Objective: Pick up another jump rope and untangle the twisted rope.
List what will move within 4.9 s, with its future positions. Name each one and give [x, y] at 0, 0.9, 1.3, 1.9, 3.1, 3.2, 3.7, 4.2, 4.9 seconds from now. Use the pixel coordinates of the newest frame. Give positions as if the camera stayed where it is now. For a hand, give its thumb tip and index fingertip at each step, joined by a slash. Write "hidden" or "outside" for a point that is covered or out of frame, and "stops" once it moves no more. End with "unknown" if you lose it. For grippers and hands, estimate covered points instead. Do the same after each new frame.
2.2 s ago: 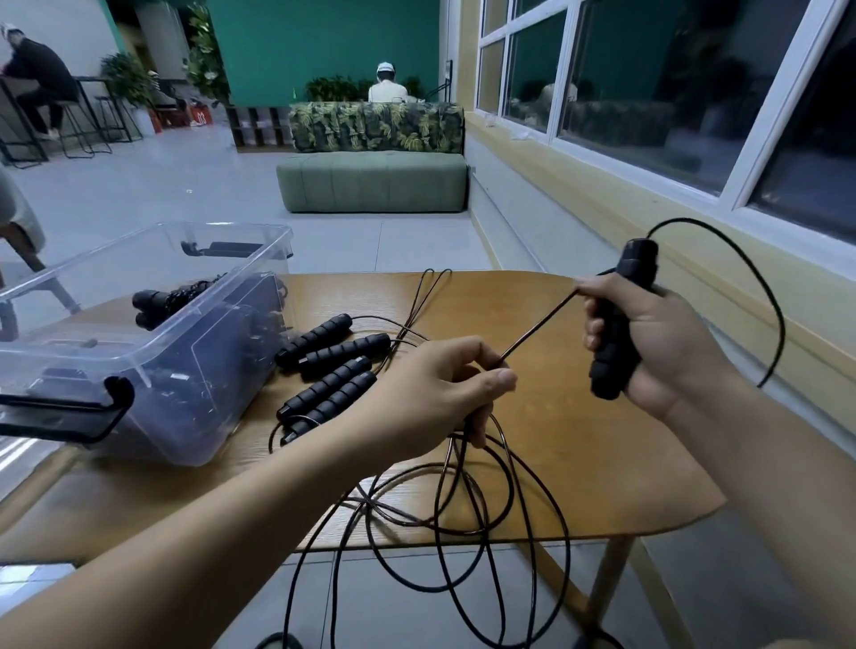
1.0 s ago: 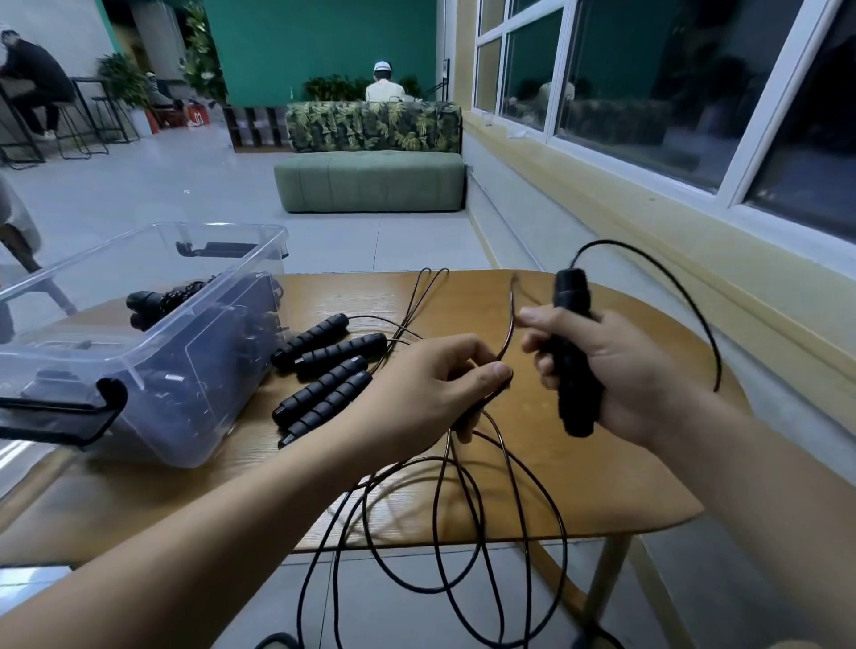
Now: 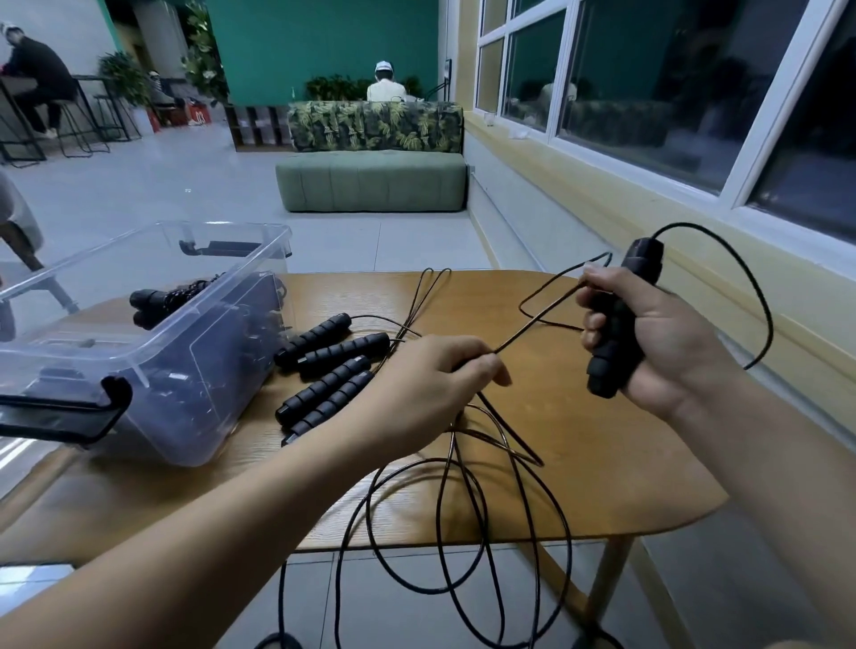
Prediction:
black jump rope with foam handles: [622, 321] [619, 323] [553, 368] [619, 324] [618, 326] [604, 334] [563, 370] [621, 317] [596, 328]
left hand: [492, 360]/[505, 384] [485, 359]/[500, 388] [486, 347]/[498, 378] [492, 359]/[509, 371] [483, 358]/[480, 399] [483, 355]/[480, 396] [507, 373]/[503, 416] [528, 423]/[518, 406] [490, 349]/[503, 373]
right hand: [583, 270]/[585, 278] [581, 273]/[584, 284] [503, 333]/[499, 336] [573, 283]/[596, 284] [578, 276]/[580, 282] [564, 284]/[556, 294] [507, 341]/[499, 343] [573, 277]/[577, 277] [557, 279]/[556, 290]

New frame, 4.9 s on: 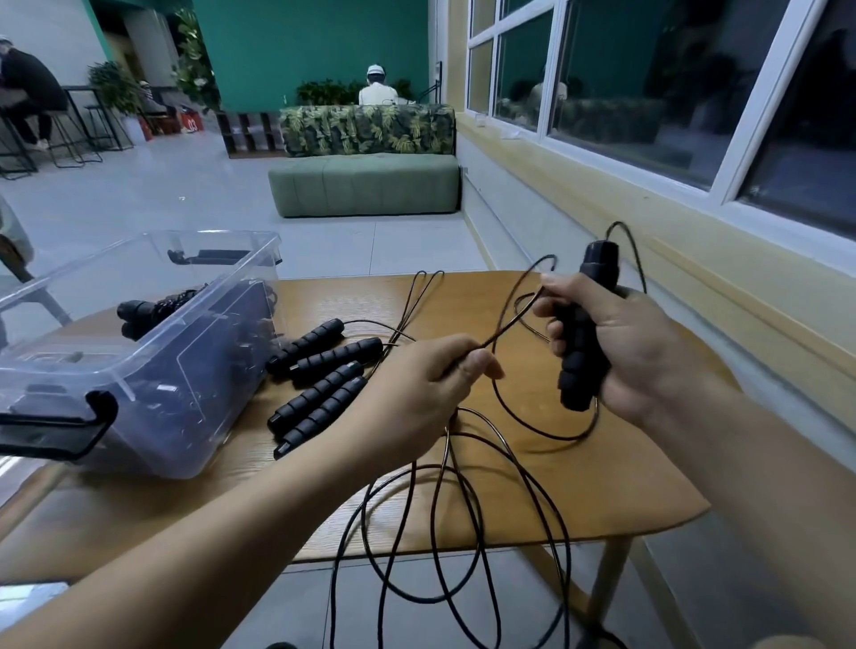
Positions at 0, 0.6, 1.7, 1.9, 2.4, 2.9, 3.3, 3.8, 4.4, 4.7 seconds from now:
black jump rope with foam handles: [584, 329] [634, 301] [605, 326] [564, 365] [602, 324] [566, 350] [585, 333] [543, 368] [579, 343] [543, 375]
left hand: [479, 353]/[493, 376] [468, 370]/[476, 395] [473, 368]/[483, 391] [481, 366]/[489, 388] [489, 393]/[491, 403] [494, 393]/[501, 402] [512, 436]/[504, 431] [489, 357]/[494, 385] [495, 372]/[502, 407] [497, 375]/[503, 408]
right hand: [544, 281]/[544, 292] [592, 251]/[609, 256] [568, 270]/[564, 279] [510, 323]/[509, 330] [557, 280]/[574, 282] [516, 307]/[520, 314] [540, 286]/[548, 294] [486, 327]/[492, 334] [531, 297]/[529, 306] [491, 343]/[493, 344]

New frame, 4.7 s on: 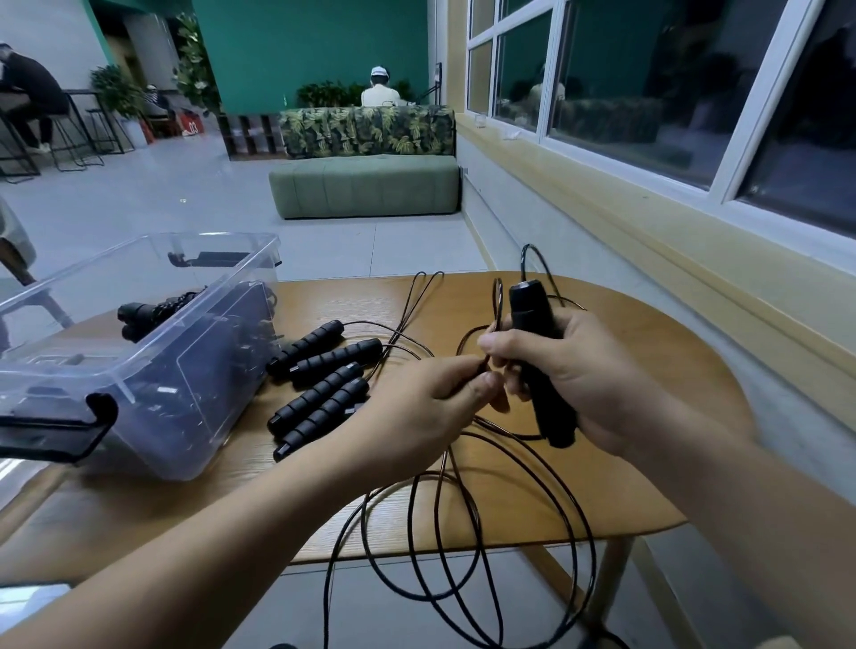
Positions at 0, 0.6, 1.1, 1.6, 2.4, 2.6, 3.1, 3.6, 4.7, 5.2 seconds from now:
black jump rope with foam handles: [542, 375] [548, 378] [615, 317] [541, 377] [548, 371] [536, 383] [597, 323] [569, 340] [583, 337] [535, 378]
left hand: [495, 375]/[502, 408] [488, 370]/[496, 406] [493, 375]/[496, 414] [496, 372]/[500, 402] [482, 371]/[488, 404] [478, 379]/[488, 407] [477, 365]/[488, 399] [485, 379]/[490, 405] [476, 370]/[483, 396] [473, 372]/[478, 392]
right hand: [489, 343]/[491, 344] [493, 345]/[492, 351] [576, 265]/[584, 270] [486, 345]/[489, 352] [493, 335]/[492, 342] [480, 349]/[487, 358] [558, 271]/[568, 279] [519, 303]/[529, 306] [539, 291]/[540, 297] [483, 349]/[484, 350]

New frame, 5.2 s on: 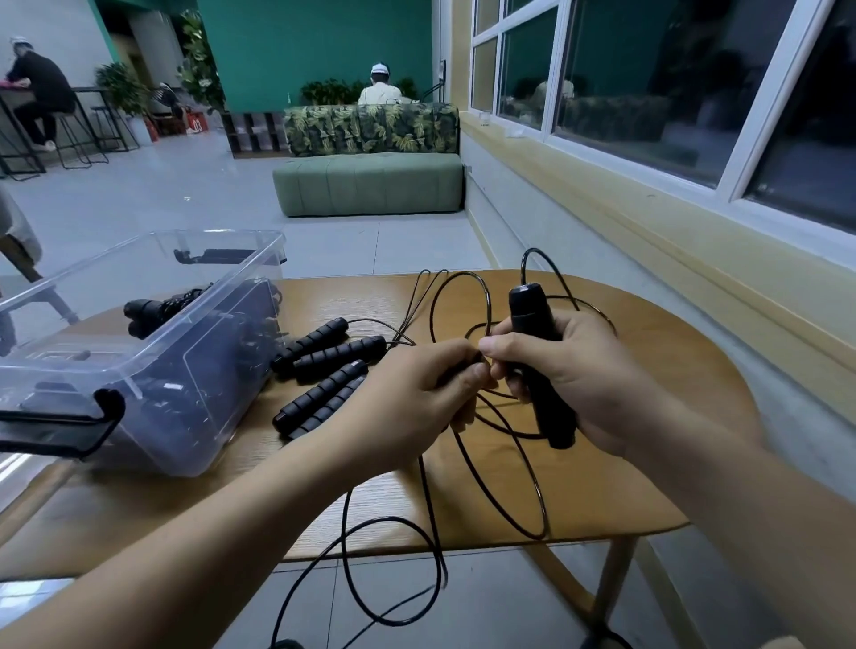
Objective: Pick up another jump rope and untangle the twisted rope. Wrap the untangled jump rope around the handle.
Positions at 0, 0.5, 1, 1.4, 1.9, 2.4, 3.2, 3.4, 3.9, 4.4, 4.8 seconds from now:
black jump rope with foam handles: [542, 377] [571, 346] [585, 333] [589, 329] [582, 340] [530, 378] [494, 369] [509, 355] [514, 338] [475, 318] [505, 299]
left hand: [479, 371]/[484, 390] [501, 384]/[494, 372] [481, 366]/[486, 358] [535, 428]/[530, 402] [545, 427]/[534, 400] [469, 338]/[468, 337] [455, 328]/[462, 336] [465, 312]/[441, 301] [411, 271]/[437, 315] [456, 333]/[456, 357] [509, 376]/[504, 394]
right hand: [489, 348]/[490, 349] [525, 308]/[532, 310] [540, 292]/[544, 294] [547, 282]/[556, 283] [540, 293]/[554, 295] [543, 316]/[496, 341] [471, 401]/[461, 317] [501, 407]/[483, 346] [538, 424]/[505, 370] [489, 398]/[473, 331] [509, 365]/[512, 289]

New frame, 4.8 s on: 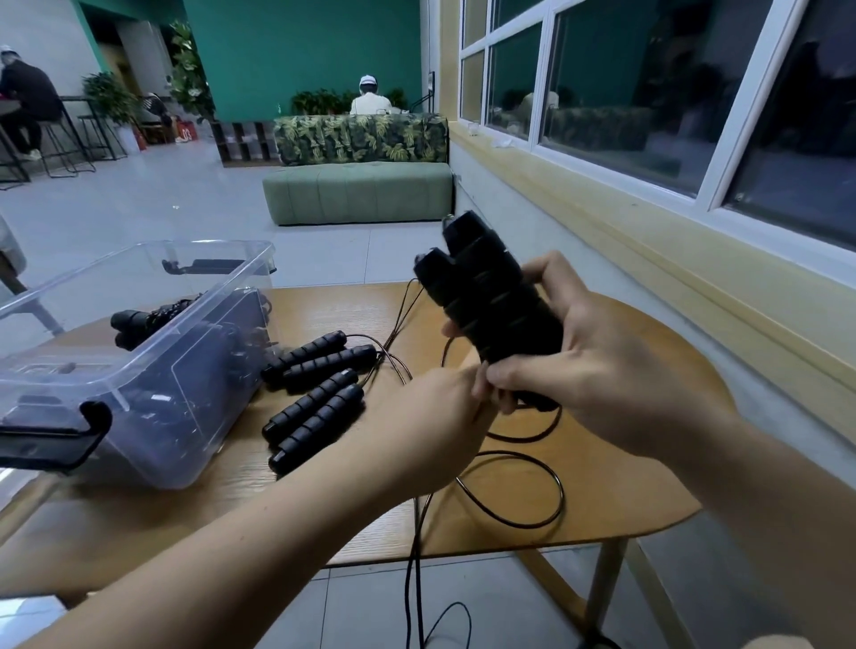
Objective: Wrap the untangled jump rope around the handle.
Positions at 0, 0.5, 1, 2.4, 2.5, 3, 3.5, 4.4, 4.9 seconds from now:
black jump rope with foam handles: [490, 308] [520, 333] [472, 438] [502, 437] [502, 408] [540, 304] [507, 432] [503, 299] [485, 461]
left hand: [495, 382]/[490, 400] [492, 386]/[472, 394] [472, 364]/[444, 371] [480, 365]/[454, 379] [463, 350]/[448, 378] [487, 376]/[487, 389] [487, 385]/[464, 388] [502, 396]/[496, 405] [500, 447]/[466, 413]
right hand: [494, 371]/[496, 298] [539, 389]/[501, 308] [525, 492]/[479, 451] [557, 490]/[495, 439] [555, 470]/[490, 413] [551, 361]/[551, 298] [558, 476]/[520, 435] [518, 351]/[519, 298] [533, 487]/[493, 440]

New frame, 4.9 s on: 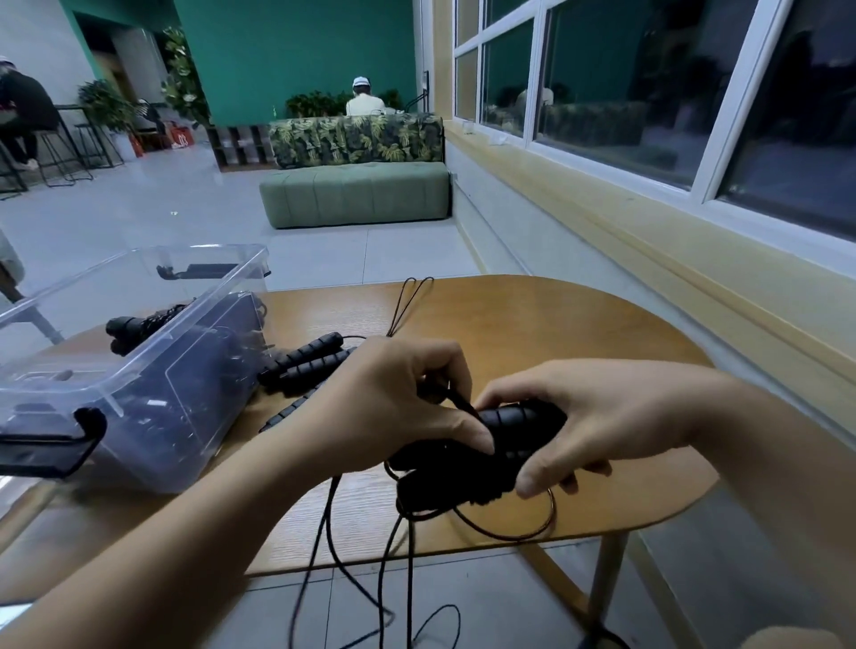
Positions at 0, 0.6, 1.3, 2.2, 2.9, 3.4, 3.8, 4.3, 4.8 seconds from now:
black jump rope with foam handles: [476, 458] [476, 338] [482, 397] [494, 285] [505, 289] [445, 390] [436, 387] [461, 300] [397, 324]
left hand: [490, 443]/[456, 410] [452, 376]/[451, 405] [468, 380]/[442, 393] [465, 353]/[477, 393] [491, 402]/[488, 428] [438, 339]/[421, 356] [418, 338]/[412, 358] [468, 362]/[471, 366] [399, 265]/[423, 313]
right hand: [523, 482]/[484, 437] [521, 379]/[491, 324] [509, 421]/[499, 373] [534, 320]/[529, 280] [532, 306]/[545, 279] [479, 397]/[477, 368] [495, 390]/[477, 355] [510, 315]/[510, 287] [439, 344]/[439, 324]

